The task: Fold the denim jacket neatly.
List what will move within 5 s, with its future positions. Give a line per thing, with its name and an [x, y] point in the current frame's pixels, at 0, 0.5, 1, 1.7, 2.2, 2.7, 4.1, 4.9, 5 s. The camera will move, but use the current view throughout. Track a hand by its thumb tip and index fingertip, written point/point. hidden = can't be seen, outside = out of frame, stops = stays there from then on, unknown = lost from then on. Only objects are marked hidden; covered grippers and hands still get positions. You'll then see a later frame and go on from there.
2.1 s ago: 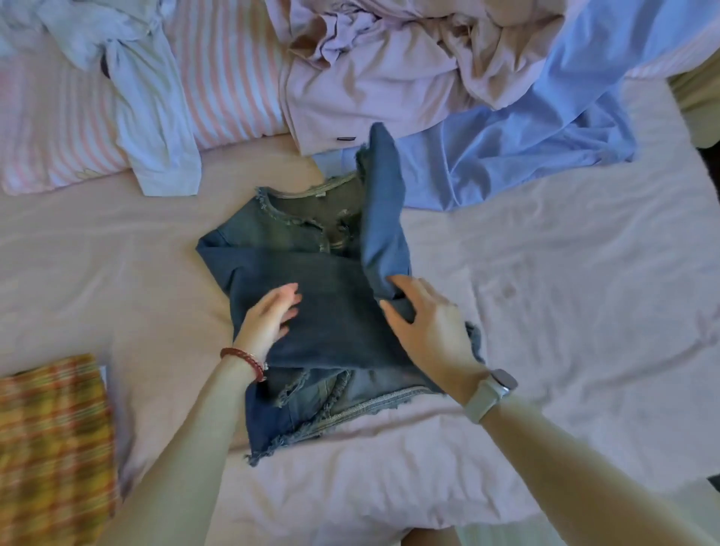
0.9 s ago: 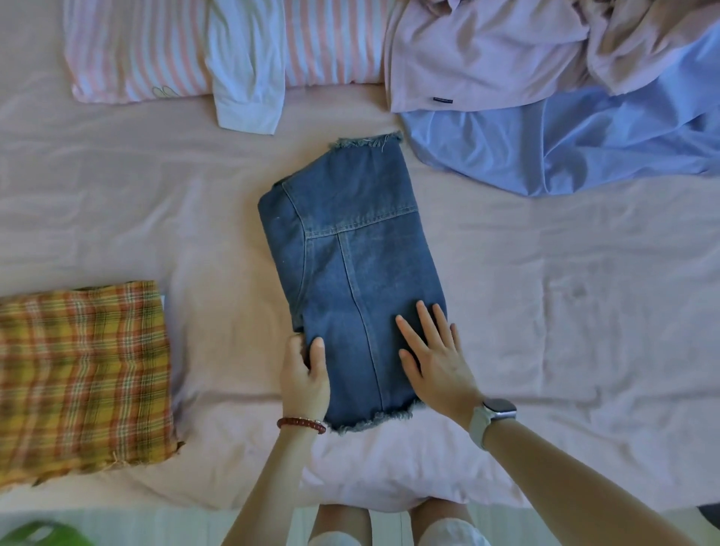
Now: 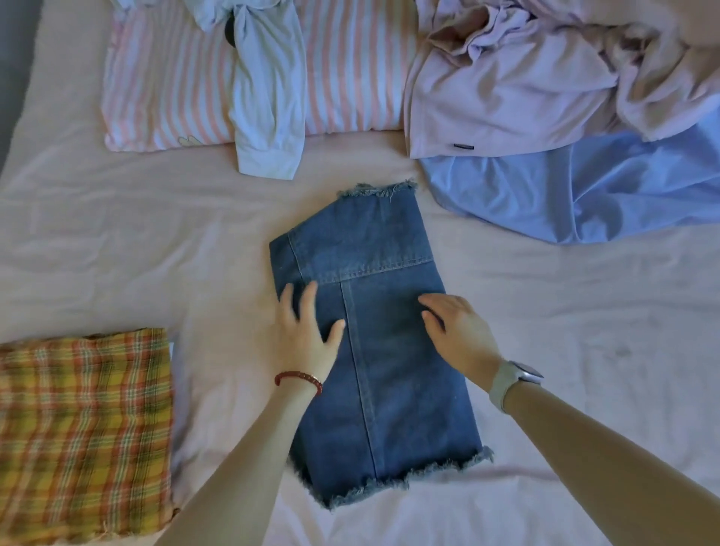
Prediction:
blue denim jacket: [377, 343] [378, 349] [388, 397] [391, 430] [383, 408] [391, 419] [61, 450] [107, 424] [100, 425]
left hand: [338, 314]/[304, 280] [323, 252]/[311, 239] [321, 392]/[326, 388] [357, 535]/[357, 510] [374, 432]/[359, 386] [352, 436]/[298, 383] outside [55, 442]/[53, 401] [45, 444]/[48, 404]
right hand: [425, 308]/[423, 285] [400, 226]/[403, 221] [457, 372]/[451, 349] [484, 463]/[464, 452] [391, 420]/[382, 374] [456, 401]/[471, 361] [37, 469]/[74, 417] [77, 452]/[83, 406] [67, 455]/[79, 411]

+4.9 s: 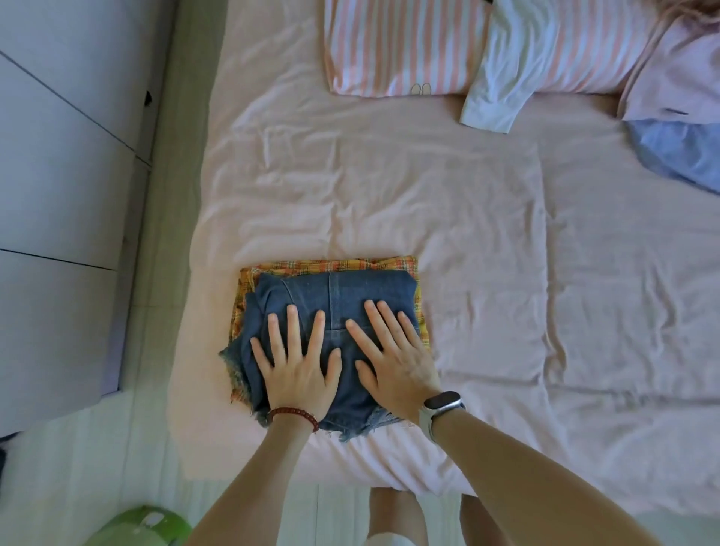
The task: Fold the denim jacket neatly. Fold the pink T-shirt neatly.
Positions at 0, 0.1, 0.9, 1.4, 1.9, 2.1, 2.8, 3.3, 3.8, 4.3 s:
blue denim jacket: [328, 347] [327, 347] [314, 308] stops
pink printed T-shirt: [677, 70] [677, 70] [677, 70] [677, 70] [701, 56] [719, 84] [627, 202] [695, 229] [603, 226] [677, 224]
left hand: [333, 349]/[315, 316] [333, 348]/[313, 318] outside/[711, 189] [682, 241]/[650, 203] [684, 240]/[648, 202] [679, 227]/[653, 203] [712, 349]/[686, 317] outside [623, 357]/[646, 307] outside
right hand: [361, 357]/[355, 319] [363, 357]/[356, 322] outside outside outside outside outside outside outside outside

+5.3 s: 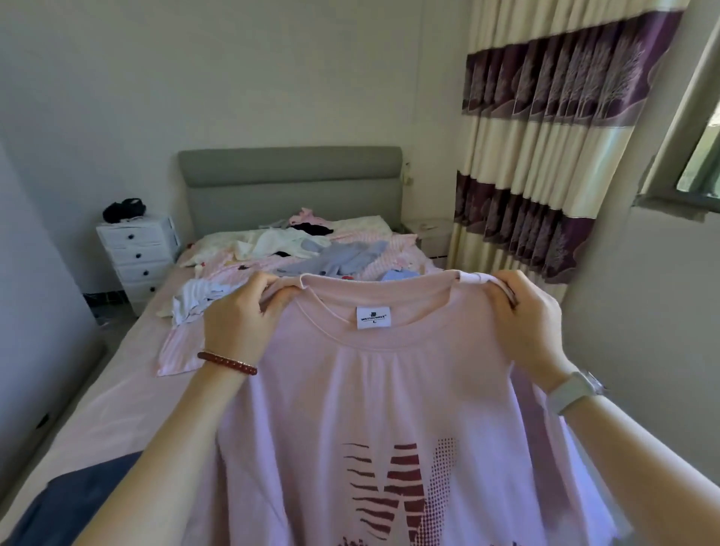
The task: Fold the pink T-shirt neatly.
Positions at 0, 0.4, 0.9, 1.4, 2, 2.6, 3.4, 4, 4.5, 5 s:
pink printed T-shirt: [394, 450] [338, 401] [347, 445] [354, 422] [369, 406] [362, 413] [346, 437] [346, 442] [344, 458] [349, 481]
left hand: [302, 280]/[280, 289] [290, 292]/[280, 283] [356, 407]/[351, 395] [413, 392]/[405, 386] [420, 394]/[411, 384] [417, 391]/[411, 382] [384, 431]/[383, 436] [301, 499]/[274, 509] outside outside
right hand: [491, 278]/[483, 284] [383, 297]/[391, 283] [427, 405]/[433, 397] [452, 364]/[452, 370] [457, 393]/[460, 392] [469, 392]/[470, 393] [400, 382]/[391, 377] [391, 438]/[392, 428] [423, 544]/outside [471, 545]/[480, 543]

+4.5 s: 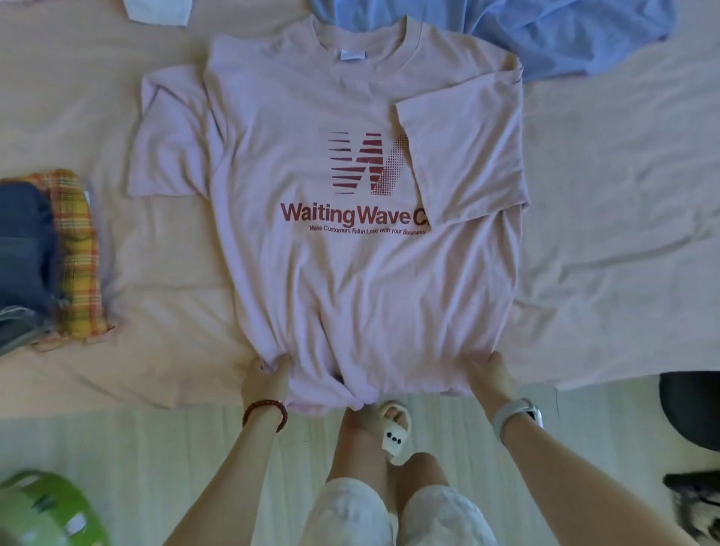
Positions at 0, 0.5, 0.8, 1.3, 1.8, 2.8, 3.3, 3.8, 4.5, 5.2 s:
pink printed T-shirt: [366, 231] [369, 282] [366, 258] [351, 231] [331, 204] [363, 236] [373, 232] [374, 234] [377, 223] [378, 213]
left hand: [285, 354]/[277, 363] [252, 397]/[218, 394] [247, 418]/[214, 384] [160, 211]/[161, 208] [92, 155]/[101, 161] [254, 119]/[255, 65] [255, 75]/[257, 45] [271, 193]/[275, 174] [357, 164]/[334, 122] [307, 73]/[279, 11]
right hand: [461, 355]/[477, 361] [531, 381]/[543, 378] [490, 400]/[506, 356] [278, 222]/[284, 181] [264, 198]/[266, 181] [316, 189]/[306, 187] [367, 127]/[393, 108] [334, 268]/[336, 251] [361, 227]/[359, 237] [441, 60]/[452, 21]

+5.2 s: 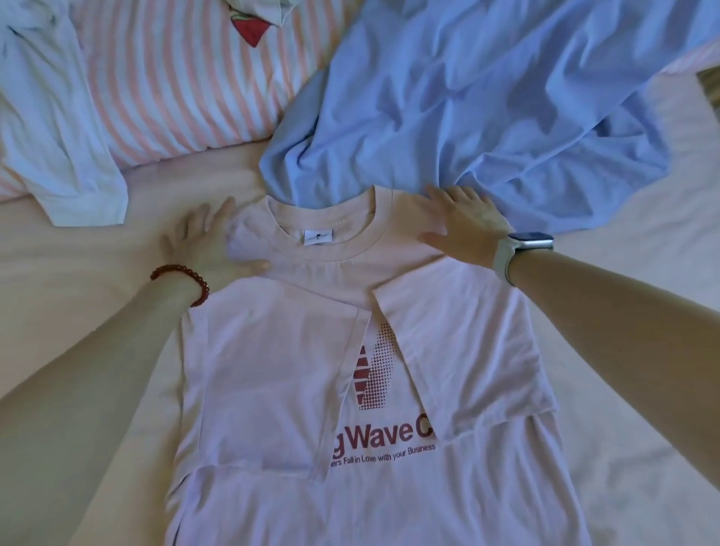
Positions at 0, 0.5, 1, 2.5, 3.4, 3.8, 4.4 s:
pink printed T-shirt: [371, 405] [365, 403] [359, 406] [357, 403] [375, 500] [375, 502] [373, 519]
left hand: [269, 261]/[231, 197] [312, 297]/[308, 288] [387, 317]/[366, 323] [270, 275]/[228, 192] outside/[256, 536] [265, 415]/[257, 365] [212, 421]/[200, 413]
right hand: [422, 231]/[428, 186] [361, 286]/[358, 285] [442, 279]/[428, 258] [411, 230]/[423, 186] [503, 525]/[487, 503] [461, 381]/[450, 347] [500, 370]/[499, 359]

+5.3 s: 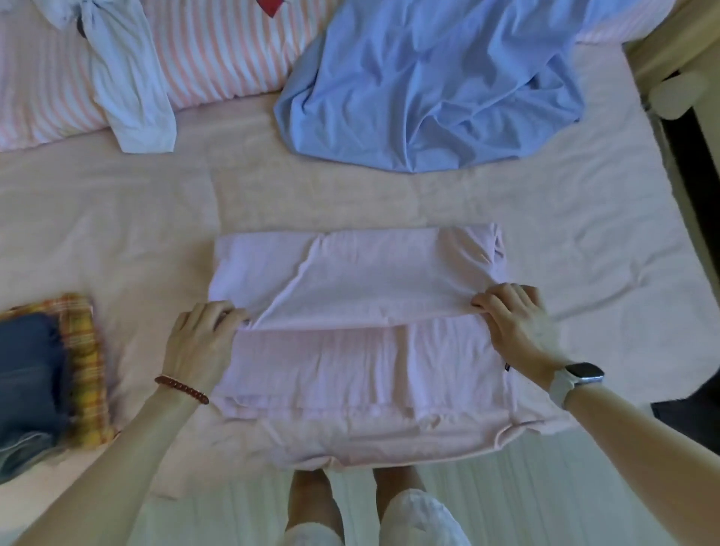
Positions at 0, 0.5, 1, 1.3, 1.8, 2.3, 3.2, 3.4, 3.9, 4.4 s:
pink printed T-shirt: [360, 321] [365, 332] [367, 332] [364, 334] [362, 339] [352, 337] [329, 337] [295, 339] [290, 340] [287, 342]
left hand: [224, 333]/[244, 315] [246, 410]/[263, 397] [230, 319]/[217, 330] [209, 315]/[212, 324] [208, 268]/[208, 271] [383, 337]/[374, 310] [283, 319]/[294, 315] [201, 344]/[234, 348] [223, 391]/[226, 369] [243, 323]/[233, 294]
right hand: [486, 304]/[478, 298] [481, 435]/[470, 420] [410, 325]/[402, 296] [430, 308]/[430, 285] [483, 284]/[478, 258] [495, 288]/[496, 295] [356, 323]/[371, 322] [233, 343]/[225, 314] [306, 424]/[297, 413] [304, 318]/[301, 297]

